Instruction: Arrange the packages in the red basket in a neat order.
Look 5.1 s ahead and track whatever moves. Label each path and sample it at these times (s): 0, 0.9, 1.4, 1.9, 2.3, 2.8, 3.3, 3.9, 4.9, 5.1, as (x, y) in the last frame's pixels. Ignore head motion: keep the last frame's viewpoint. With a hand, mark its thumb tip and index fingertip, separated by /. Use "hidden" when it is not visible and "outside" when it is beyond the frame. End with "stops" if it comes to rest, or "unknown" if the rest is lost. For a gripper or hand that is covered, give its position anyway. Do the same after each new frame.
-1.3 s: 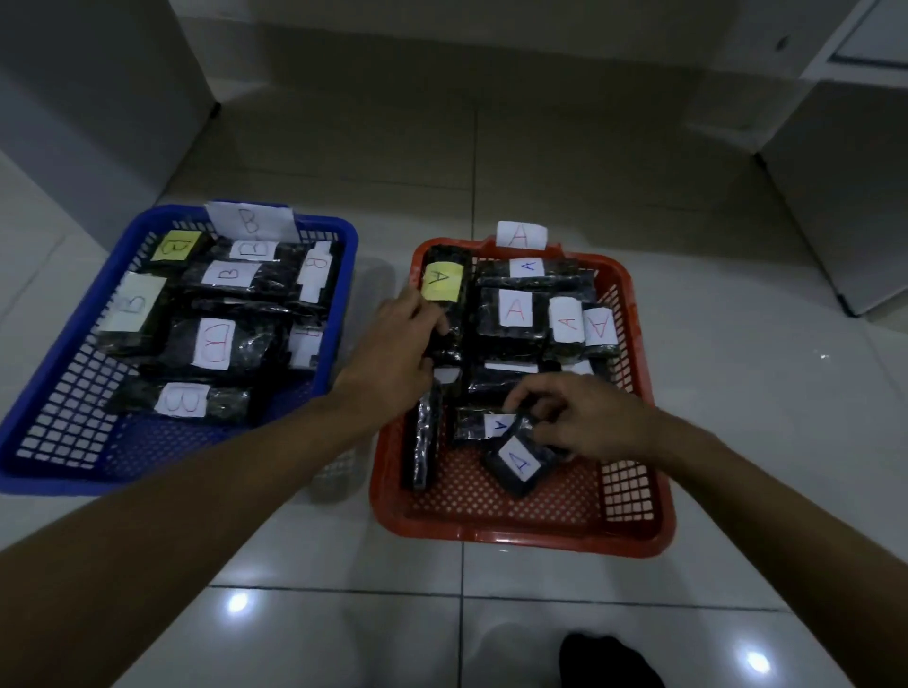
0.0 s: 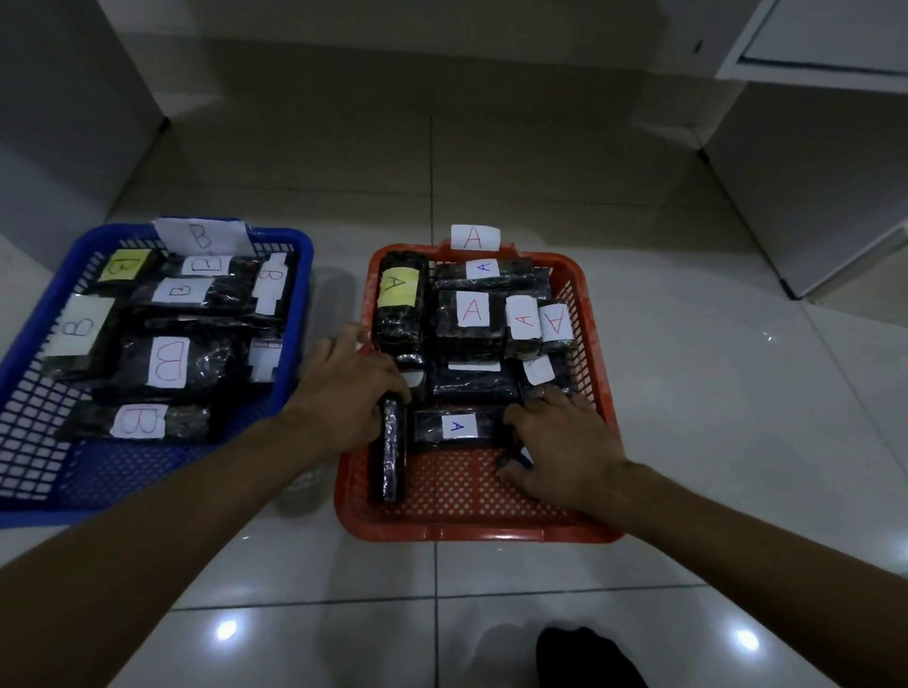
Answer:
small black package with white A label: (521, 454) (519, 476) (519, 476) (519, 476) (519, 476) (519, 476) (519, 476) (527, 462) (508, 424) (507, 443)
long shiny black package with white A label: (390, 448) (463, 420) (442, 423) (435, 402) (430, 406) (428, 377) stops
left hand: (383, 409)/(419, 387) (371, 369)/(369, 331) (376, 375)/(367, 334) (378, 376)/(369, 336) (378, 375)/(369, 334) (375, 383)/(375, 364) (374, 383)/(374, 366) (382, 380)/(373, 330) (387, 338)/(369, 320) (394, 348)/(381, 302)
right hand: (496, 466)/(503, 412) (482, 435)/(489, 398) (457, 445)/(447, 397) (446, 431)/(448, 384) (434, 437)/(449, 399) (447, 398)/(451, 361) (445, 399)/(454, 376) (528, 471)/(515, 423) (502, 447)/(502, 399) (506, 473)/(501, 414)

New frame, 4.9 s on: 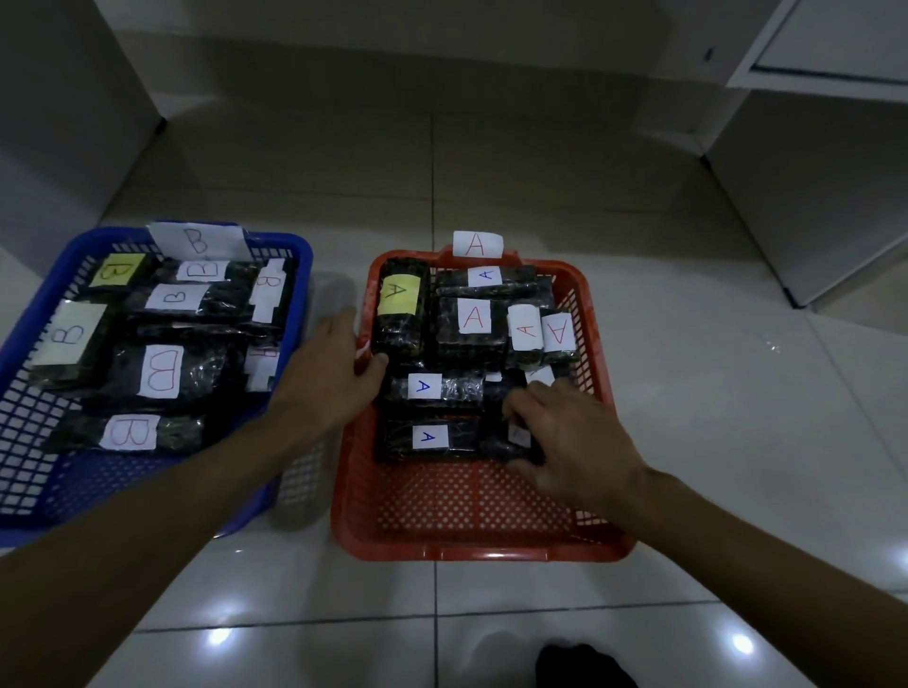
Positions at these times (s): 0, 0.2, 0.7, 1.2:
small black package with white A label: (512, 438) (510, 457) (513, 391) (521, 390)
left hand: (387, 349)/(370, 330) (395, 359)/(382, 311) (390, 362)/(379, 305) (382, 353)/(376, 304)
right hand: (505, 460)/(505, 411) (509, 487)/(504, 427) (525, 418)/(505, 377) (457, 468)/(434, 433)

